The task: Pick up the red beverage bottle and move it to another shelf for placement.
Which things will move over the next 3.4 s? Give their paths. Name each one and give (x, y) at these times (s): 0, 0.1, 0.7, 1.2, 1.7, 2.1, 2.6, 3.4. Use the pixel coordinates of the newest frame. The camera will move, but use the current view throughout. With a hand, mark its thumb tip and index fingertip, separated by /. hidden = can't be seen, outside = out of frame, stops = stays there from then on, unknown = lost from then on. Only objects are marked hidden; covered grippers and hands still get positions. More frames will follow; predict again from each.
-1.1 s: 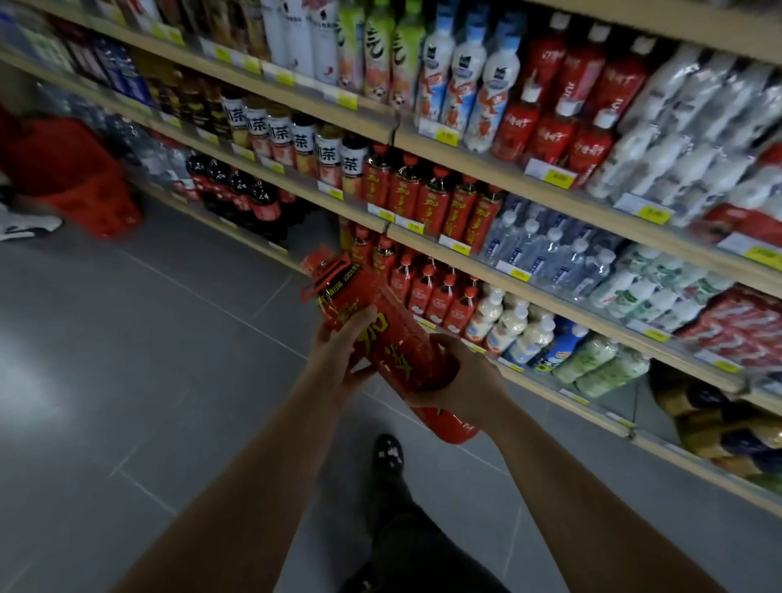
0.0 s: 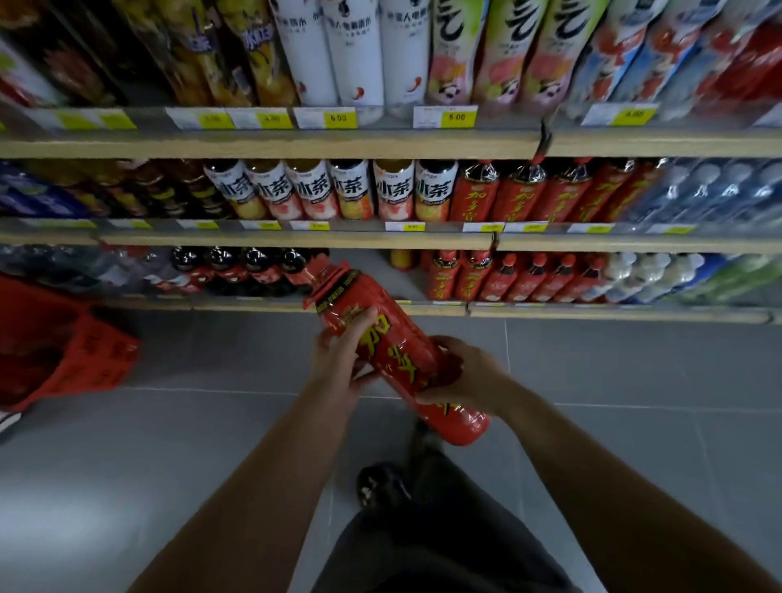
large red beverage bottle: (396, 351) (389, 338) (373, 314) (383, 303) (396, 276) (401, 266) (405, 263) (412, 267)
left hand: (381, 311)/(358, 318) (370, 301)/(355, 312) (357, 282)/(354, 299) (374, 283)/(371, 290) (394, 266)/(391, 259) (394, 259)/(392, 256) (396, 274)/(396, 265) (398, 272)/(401, 269)
right hand: (416, 399)/(424, 340) (409, 383)/(418, 329) (378, 333)/(396, 309) (380, 324)/(400, 312) (387, 304)/(408, 289) (393, 290)/(412, 279) (396, 287)/(414, 274) (404, 298)/(405, 279)

